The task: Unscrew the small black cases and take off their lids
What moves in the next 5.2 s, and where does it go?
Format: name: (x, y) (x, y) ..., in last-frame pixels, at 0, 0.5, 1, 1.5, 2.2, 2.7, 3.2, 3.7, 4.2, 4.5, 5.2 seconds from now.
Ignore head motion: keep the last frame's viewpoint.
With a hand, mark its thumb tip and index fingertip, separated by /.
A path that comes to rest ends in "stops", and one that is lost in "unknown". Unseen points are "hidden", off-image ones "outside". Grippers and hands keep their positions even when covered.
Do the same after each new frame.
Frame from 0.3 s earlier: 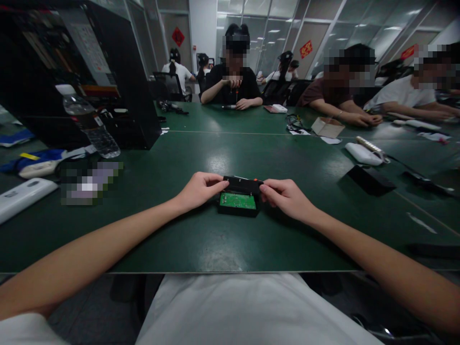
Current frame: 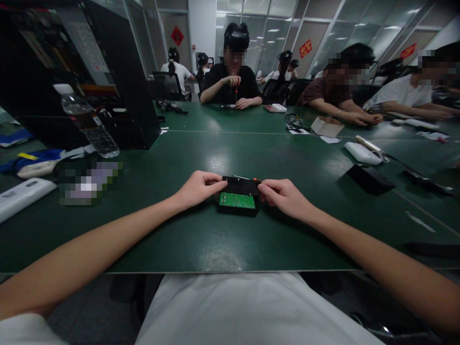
flat black case lid: (241, 186) (242, 186) (240, 186) (240, 186) (239, 188) (239, 188) (239, 189) (239, 189) (239, 190) (239, 189) (229, 176)
left hand: (229, 185)/(229, 190) (229, 185)/(227, 191) (229, 186)/(225, 192) (227, 188)/(220, 198) (222, 193)/(222, 197) (219, 195)/(225, 197) (218, 196)/(224, 198) (218, 196)/(224, 197) (218, 198)/(223, 198) (226, 195)/(224, 200) (221, 172)/(222, 174)
right hand: (258, 187)/(264, 202) (257, 191)/(258, 197) (256, 192)/(259, 199) (257, 195)/(258, 200) (257, 195)/(257, 201) (257, 196)/(258, 203) (257, 196)/(259, 203) (257, 197)/(260, 204) (257, 197)/(260, 205) (256, 197)/(260, 205) (241, 219)/(238, 195)

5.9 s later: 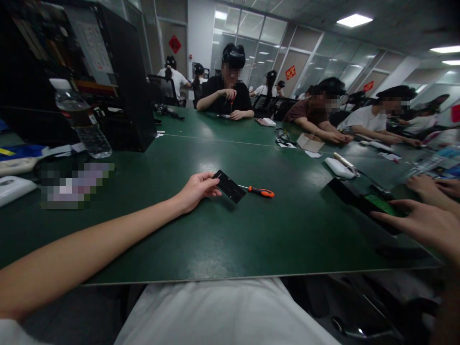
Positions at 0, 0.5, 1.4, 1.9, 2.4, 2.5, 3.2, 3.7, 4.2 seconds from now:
flat black case lid: (229, 187) (234, 190) (386, 205) hidden hidden hidden hidden hidden hidden
closed small black case: (344, 191) (344, 191) (344, 191) (344, 191) (344, 191) (344, 191) (344, 191) (344, 191) (281, 171)
left hand: (222, 181)/(221, 181) (228, 185)/(225, 183) (236, 200)/(237, 196) (237, 202)/(238, 199) (236, 202)/(238, 201) (237, 202)/(237, 201) (237, 203)/(238, 202) (237, 201)/(237, 200) (228, 188)/(228, 189)

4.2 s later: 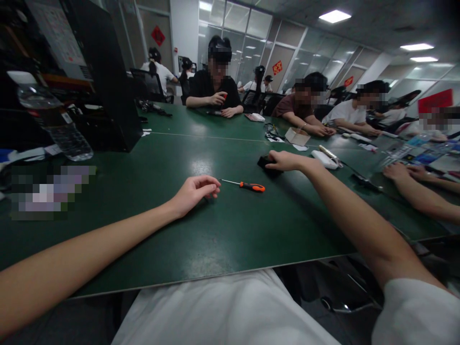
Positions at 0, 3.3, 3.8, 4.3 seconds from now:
closed small black case: (270, 166) (226, 200) stops
left hand: (219, 186)/(219, 186) (225, 205)/(225, 194) stops

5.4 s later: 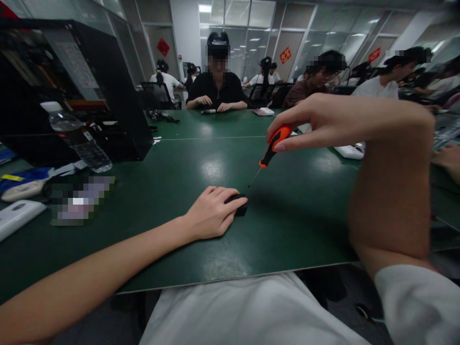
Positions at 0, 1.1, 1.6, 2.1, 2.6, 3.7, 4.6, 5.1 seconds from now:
closed small black case: (236, 203) (226, 197) (224, 196) (225, 198) (224, 197) (235, 208) stops
orange and black screwdriver: (269, 154) (262, 169) (258, 166) (249, 161) (245, 164) (248, 172) stops
left hand: (235, 211)/(246, 201) (234, 201)/(231, 177) (234, 201)/(232, 178) (234, 203)/(232, 191) (234, 203)/(232, 192) (238, 202)/(241, 194) (242, 195)/(244, 198) (241, 196)/(243, 199)
right hand: (276, 152)/(269, 149) (265, 167)/(259, 166) (264, 162)/(258, 161) (253, 157)/(249, 156) (249, 162)/(245, 158) (247, 174)/(236, 180) (253, 157)/(245, 159) (261, 159)/(252, 162)

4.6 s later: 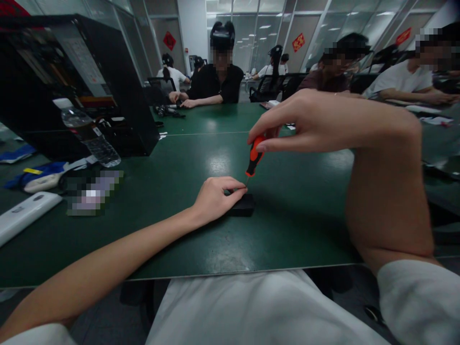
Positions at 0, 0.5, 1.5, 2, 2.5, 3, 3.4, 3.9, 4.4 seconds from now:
orange and black screwdriver: (252, 165) (253, 168) (254, 165) (254, 163) (258, 162) (263, 161) (260, 165) (265, 161) (278, 152)
left hand: (245, 191)/(248, 194) (245, 192)/(247, 195) (247, 190)/(251, 195) (219, 210)/(227, 193) (227, 201)/(231, 191) (227, 201)/(231, 191) (234, 205)/(239, 193) (238, 206)/(241, 191) (238, 203)/(244, 186)

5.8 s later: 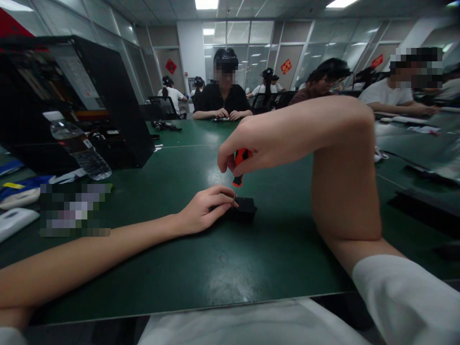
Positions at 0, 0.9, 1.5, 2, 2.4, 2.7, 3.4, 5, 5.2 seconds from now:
orange and black screwdriver: (238, 175) (235, 177) (231, 173) (240, 178) (222, 180) (226, 178) (229, 181) hidden (223, 175)
right hand: (236, 171)/(227, 176) (230, 173)/(227, 179) (226, 172)/(222, 172) unknown

